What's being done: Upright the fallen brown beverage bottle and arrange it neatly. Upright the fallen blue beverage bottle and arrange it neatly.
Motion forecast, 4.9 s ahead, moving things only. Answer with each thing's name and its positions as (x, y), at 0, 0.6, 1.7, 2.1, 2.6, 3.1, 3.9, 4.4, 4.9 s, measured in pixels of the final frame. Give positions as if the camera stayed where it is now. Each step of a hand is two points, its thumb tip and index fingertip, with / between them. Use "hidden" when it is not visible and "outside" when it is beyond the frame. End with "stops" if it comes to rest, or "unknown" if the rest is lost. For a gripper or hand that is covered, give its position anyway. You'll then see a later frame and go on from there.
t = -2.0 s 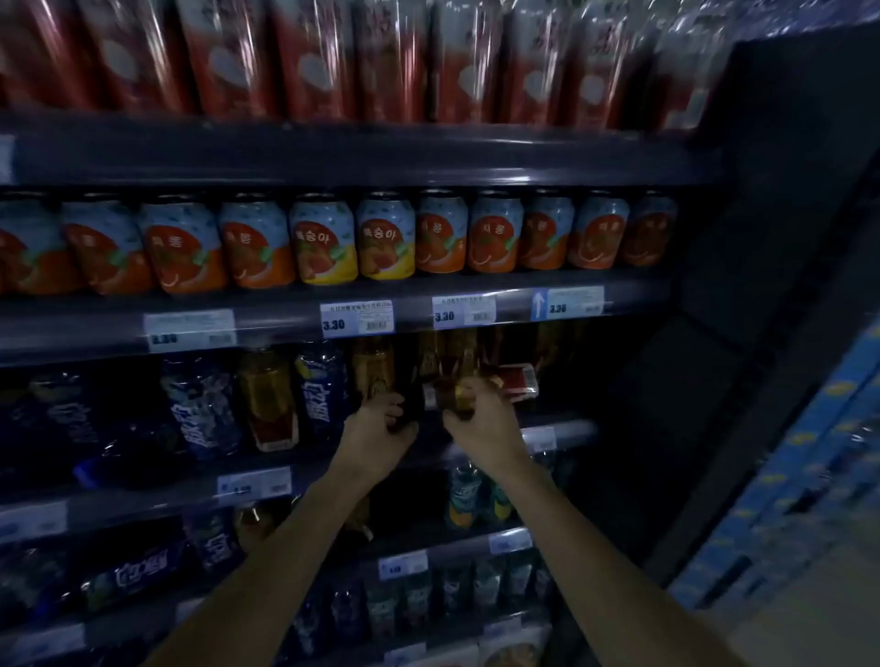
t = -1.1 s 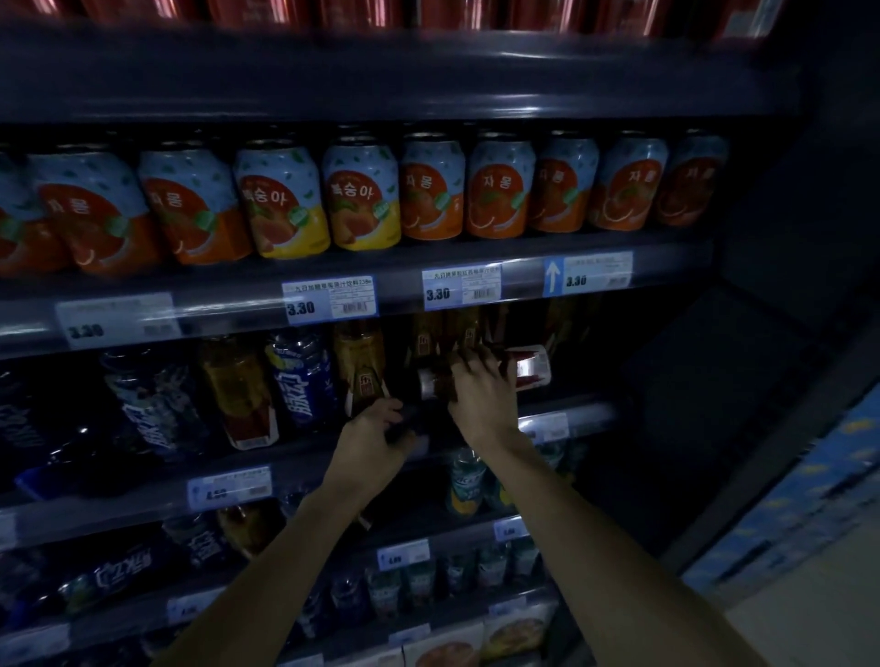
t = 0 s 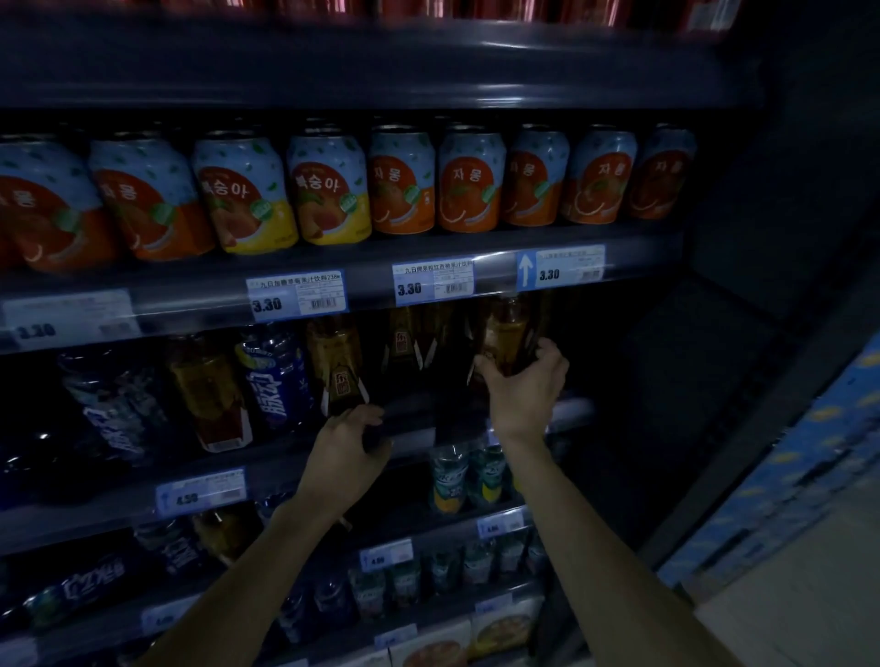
brown beverage bottle: (505, 337) (504, 338) (486, 335) (485, 325) stops
blue beverage bottle: (30, 465) (30, 465) (30, 465) (30, 465) (30, 465) (42, 460) outside outside outside
left hand: (387, 439)/(382, 411) (389, 435)/(384, 410) (369, 419)/(362, 394) (253, 451)/(245, 426) (15, 538)/(8, 515) (2, 507)/outside outside outside outside
right hand: (478, 355)/(533, 340) (489, 360)/(522, 345) (441, 364)/(469, 347) (320, 414)/(346, 380) (151, 501)/(184, 456) (171, 503)/(199, 464) (180, 512)/(200, 463) stops

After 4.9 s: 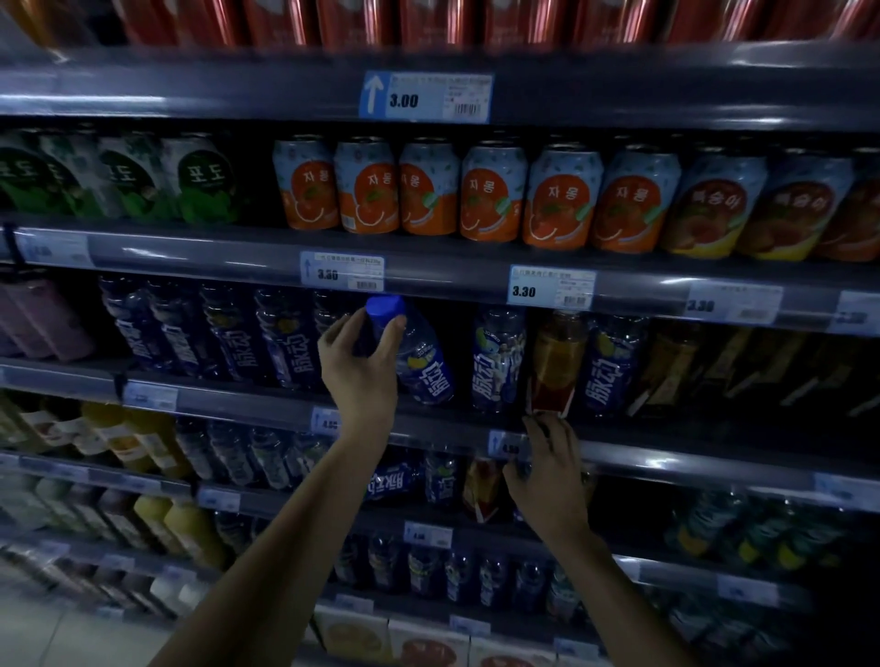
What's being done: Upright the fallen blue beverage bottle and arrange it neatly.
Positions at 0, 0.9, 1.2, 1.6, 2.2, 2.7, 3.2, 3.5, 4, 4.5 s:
blue beverage bottle: (414, 352) (441, 349) (442, 350) (437, 352) (446, 350) stops
blue beverage bottle: (385, 481) (385, 481) (385, 481) (385, 481) (385, 481) (385, 481) (385, 481) (385, 481) (385, 481) (365, 484)
left hand: (396, 319)/(370, 308) (453, 372)/(416, 351) (441, 380)/(413, 360) (445, 391)/(416, 365) (456, 386)/(420, 360) (459, 424)/(432, 397) (405, 498)/(388, 475) (358, 548)/(339, 524) (360, 537)/(336, 514) (365, 538)/(344, 511)
right hand: (510, 461)/(527, 422) (513, 463)/(528, 419) (516, 462)/(529, 419) (516, 461)/(528, 420) (516, 462)/(527, 418) (515, 462)/(528, 421) (457, 515)/(471, 479) (404, 537)/(417, 504) (367, 504)/(378, 473) (370, 499)/(377, 460)

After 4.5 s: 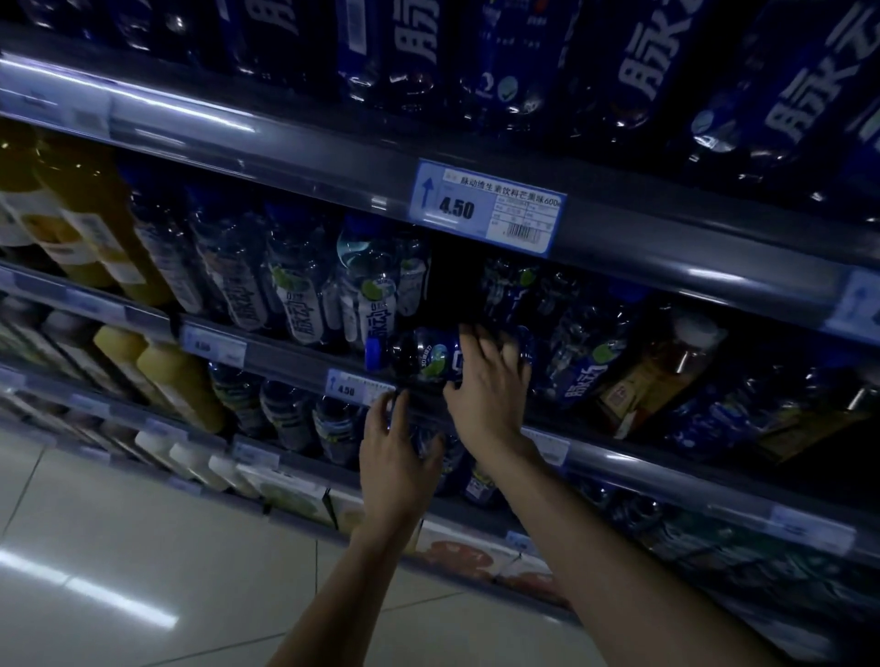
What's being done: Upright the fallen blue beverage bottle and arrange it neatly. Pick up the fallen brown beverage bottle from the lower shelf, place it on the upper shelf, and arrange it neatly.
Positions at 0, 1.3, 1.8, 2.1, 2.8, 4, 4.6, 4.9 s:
blue beverage bottle: (447, 356) (513, 326) (507, 327) (506, 324) (503, 323) (511, 331) stops
left hand: (436, 433)/(404, 391) (442, 438)/(405, 385) (422, 425)/(393, 381) (423, 424)/(392, 380) (425, 425)/(392, 384) (657, 412)/(604, 366) (688, 424)/(629, 380) (654, 418)/(608, 378)
right hand: (448, 378)/(466, 322) (484, 345)/(533, 349) (477, 359)/(517, 364) (478, 366)/(517, 365) (482, 367)/(514, 367) (772, 418)/(793, 407) (829, 488)/(860, 472) (797, 454)/(843, 442)

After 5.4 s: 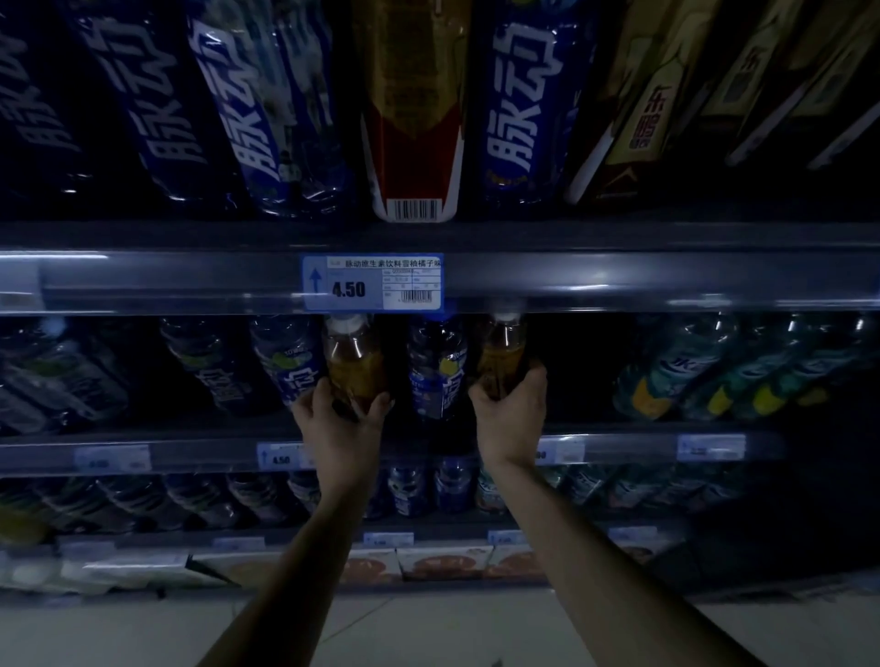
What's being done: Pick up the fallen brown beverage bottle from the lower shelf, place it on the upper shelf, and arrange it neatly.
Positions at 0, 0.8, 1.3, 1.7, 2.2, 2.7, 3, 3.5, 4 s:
brown beverage bottle: (355, 366) (361, 368) (357, 397) (378, 405) (569, 309) outside outside outside outside
brown beverage bottle: (502, 358) (506, 368) (509, 395) (564, 402) outside outside outside outside outside
left hand: (383, 397)/(341, 380) (391, 396)/(351, 382) (385, 434)/(347, 396) (416, 463)/(365, 418) (632, 418)/(532, 330) outside/(867, 144) outside outside outside/(783, 73)
right hand: (475, 383)/(513, 366) (471, 391)/(514, 368) (473, 427)/(524, 388) (505, 443)/(574, 395) (764, 362)/(830, 323) outside outside outside outside

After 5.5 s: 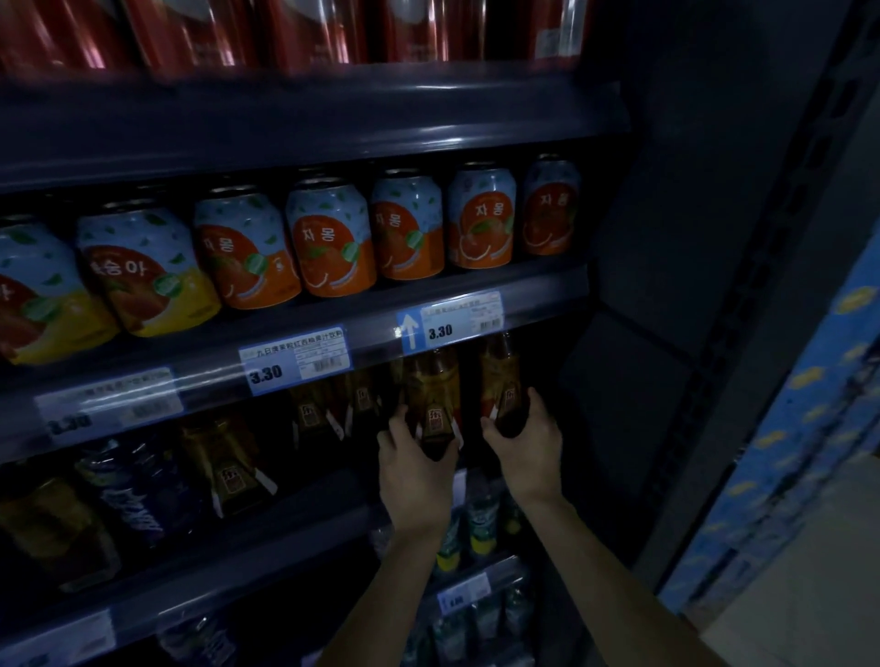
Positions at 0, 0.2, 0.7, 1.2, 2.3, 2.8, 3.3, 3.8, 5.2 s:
brown beverage bottle: (433, 399) (451, 396) stops
brown beverage bottle: (55, 536) (55, 536) (55, 536) (55, 536) (55, 536) (58, 512) (53, 518) (69, 506) (152, 516)
brown beverage bottle: (227, 463) (227, 463) (227, 463) (227, 463) (227, 463) (231, 453) (233, 454) (236, 447) (289, 466)
left hand: (460, 437)/(407, 405) (477, 431)/(424, 401) (470, 436)/(422, 410) (460, 435)/(412, 411) (78, 543)/outside (106, 529)/(23, 540) (99, 541)/(24, 544) (114, 532)/(39, 548) (199, 570)/(130, 544)
right hand: (481, 418)/(507, 393) (484, 427)/(507, 402) (484, 426)/(511, 402) (485, 427)/(516, 397) (202, 492)/(256, 450) (206, 480)/(266, 433) (206, 481)/(264, 435) (199, 478)/(264, 429) (250, 523)/(304, 465)

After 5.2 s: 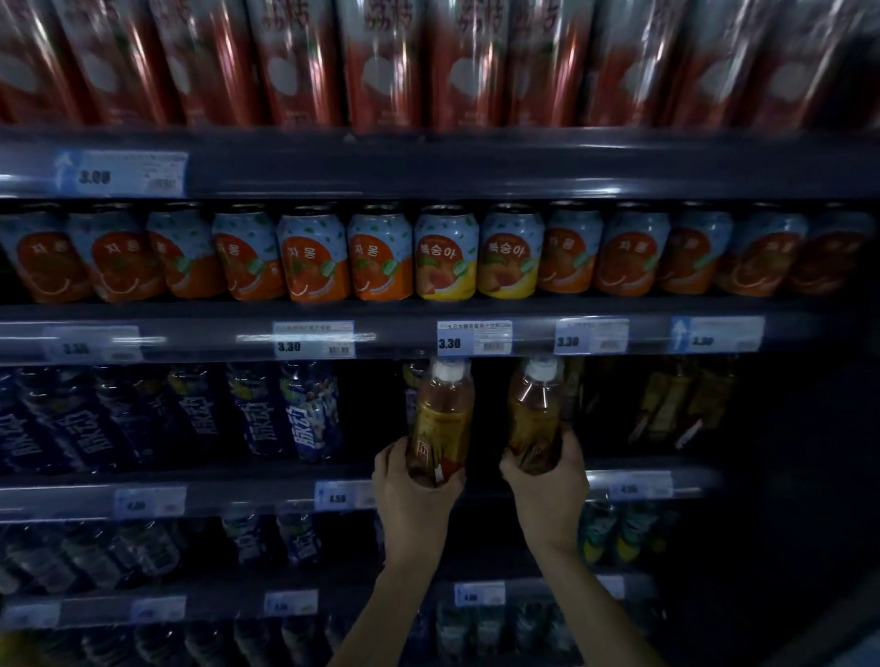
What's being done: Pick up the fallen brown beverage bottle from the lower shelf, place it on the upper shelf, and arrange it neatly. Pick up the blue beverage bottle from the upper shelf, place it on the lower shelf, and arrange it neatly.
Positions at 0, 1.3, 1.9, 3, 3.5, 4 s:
brown beverage bottle: (440, 424) (537, 403) stops
brown beverage bottle: (533, 417) (605, 404) (600, 403) stops
left hand: (466, 471)/(418, 439) (568, 424)/(507, 410) (557, 431)/(512, 416) (558, 434)/(511, 413) (455, 458)/(418, 442) (271, 481)/(232, 469)
right hand: (501, 450)/(541, 420) (580, 420)/(620, 397) (585, 427)/(617, 414) (578, 431)/(609, 416) (514, 455)/(540, 437) (373, 465)/(402, 441)

